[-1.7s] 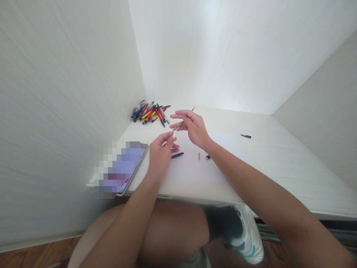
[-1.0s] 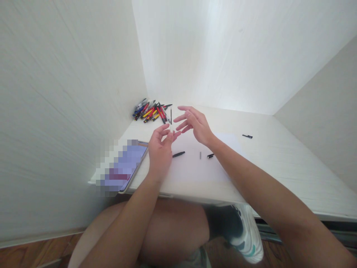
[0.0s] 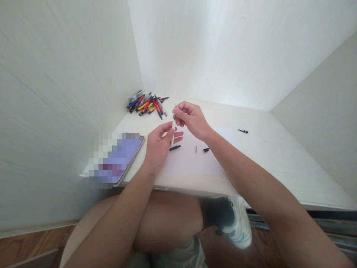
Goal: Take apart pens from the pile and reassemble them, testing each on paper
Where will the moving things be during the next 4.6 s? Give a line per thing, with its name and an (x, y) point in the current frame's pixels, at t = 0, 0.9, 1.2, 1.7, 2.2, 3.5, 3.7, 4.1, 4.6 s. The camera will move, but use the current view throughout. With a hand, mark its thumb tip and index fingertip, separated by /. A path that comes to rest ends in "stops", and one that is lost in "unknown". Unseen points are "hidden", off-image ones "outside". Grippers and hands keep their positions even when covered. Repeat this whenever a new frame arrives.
thin ink refill: (174, 117) (173, 114) (172, 114) (174, 115) (177, 117) (181, 120) (181, 120) (182, 120) (179, 122)
small metal spring: (196, 150) (196, 150) (197, 148) (188, 136) (179, 125) (186, 109) (186, 110) (185, 112) hidden
left hand: (177, 128)/(177, 124) (177, 130)/(173, 125) (176, 130)/(172, 125) (175, 133)/(173, 127) (176, 135)/(176, 128) stops
right hand: (171, 107)/(175, 114) (182, 134)/(181, 133) (201, 150)/(198, 146) (194, 145)/(190, 145) (185, 128)/(181, 128) (185, 103)/(190, 109) (185, 102)/(190, 109) (183, 109)/(186, 114) (179, 120)/(179, 122)

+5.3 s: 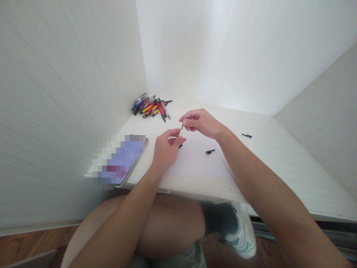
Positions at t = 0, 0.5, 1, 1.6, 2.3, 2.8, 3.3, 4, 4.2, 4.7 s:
white pen barrel: (179, 137) (172, 131) (169, 130) (177, 141) (185, 141) stops
thin ink refill: (182, 126) (173, 115) (169, 113) (179, 123) (189, 127) (193, 126) (194, 126) (193, 129) hidden hidden
black pen grip section: (180, 146) (180, 146) (175, 139) (188, 99) (194, 110) (216, 111) (213, 111) (209, 116) (204, 121) (206, 124)
left hand: (183, 139)/(183, 133) (174, 132)/(174, 127) (171, 131)/(171, 127) (179, 138)/(179, 135) (188, 140)/(188, 135) (191, 141)/(190, 138) stops
right hand: (182, 124)/(180, 123) (184, 148)/(181, 144) (180, 141)/(179, 141) (189, 103)/(188, 100) (189, 113)/(192, 112) (203, 111)/(205, 113) (201, 112)/(203, 114) (196, 118)/(199, 117) (193, 124)/(193, 112) (199, 112)/(193, 117)

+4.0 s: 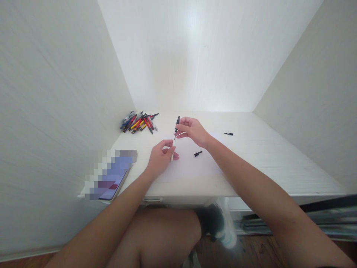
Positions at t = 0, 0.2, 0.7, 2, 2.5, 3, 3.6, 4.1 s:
white pen barrel: (173, 150) (173, 150) (172, 149) (166, 152) (168, 150) (169, 152) (171, 156) (165, 143)
black pen grip section: (177, 124) (175, 130) (176, 132) (170, 136) (169, 133) (170, 135) (174, 136) (173, 131)
left hand: (176, 147)/(175, 144) (175, 146)/(174, 144) (175, 146)/(175, 144) (171, 145)/(175, 151) (176, 145)/(174, 147) (178, 147)/(174, 147) (175, 143)/(179, 149) (168, 137)/(172, 147)
right hand: (175, 127)/(178, 126) (173, 132)/(172, 122) (176, 121)/(172, 126) (170, 130)/(169, 133) (171, 127)/(165, 128) (169, 128)/(165, 130) (171, 129)/(165, 132) (173, 122)/(170, 127)

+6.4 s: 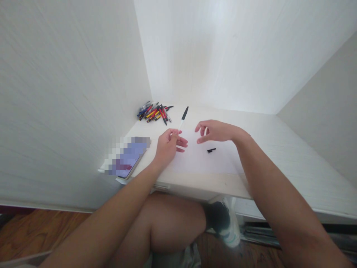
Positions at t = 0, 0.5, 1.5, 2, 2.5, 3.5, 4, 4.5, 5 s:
white pen barrel: (180, 130) (177, 136) (170, 132) (170, 133) (170, 134) (178, 138) (180, 133) (192, 141) (180, 141)
black pen grip section: (185, 113) (174, 119) (155, 133) (155, 135) (155, 135) (161, 138) (162, 130) (177, 135) (176, 127)
black pen cap with clip: (211, 150) (205, 148) (184, 131) (185, 131) (187, 132) (189, 140) (193, 137) (202, 146) (181, 151)
left hand: (179, 129)/(181, 134) (179, 134)/(180, 133) (175, 130)/(169, 131) (175, 130)/(170, 132) (177, 132)/(170, 133) (182, 138)/(176, 141) (186, 131)/(182, 133) (203, 141)/(194, 143) (183, 128)/(185, 140)
right hand: (198, 142)/(196, 134) (208, 149)/(204, 148) (187, 131)/(190, 129) (188, 131)/(190, 130) (189, 133)/(190, 132) (192, 142)/(186, 138) (202, 122)/(183, 125) (212, 106)/(189, 117) (188, 135)/(177, 126)

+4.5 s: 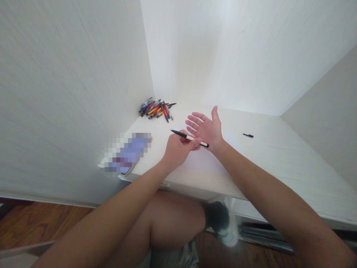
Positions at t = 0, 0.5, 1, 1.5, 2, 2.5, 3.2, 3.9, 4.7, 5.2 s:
white pen barrel: (194, 139) (181, 140) (193, 135) (181, 131) (216, 115) (220, 115) (208, 128) stops
black pen grip section: (179, 133) (178, 125) (188, 123) (196, 121) (203, 119) (199, 124) (194, 132) stops
black pen cap with clip: (205, 145) (183, 149) (195, 140) (207, 128) (221, 115) (230, 111) (219, 125) (217, 125) stops
white sheet of paper: (208, 151) (208, 151) (208, 151) (208, 151) (208, 151) (210, 155) (215, 157) stops
left hand: (205, 140)/(195, 142) (185, 126)/(187, 139) (182, 129)/(181, 135) (190, 128)/(190, 129) (193, 144)/(188, 128) (211, 166)/(202, 149) (214, 173)/(207, 155) (211, 178)/(207, 156) stops
right hand: (216, 104)/(191, 115) (190, 133)/(179, 123) (188, 132)/(187, 133) (180, 142)/(180, 145) (204, 111)/(200, 118) (201, 120)/(196, 124) (193, 133)/(194, 134) stops

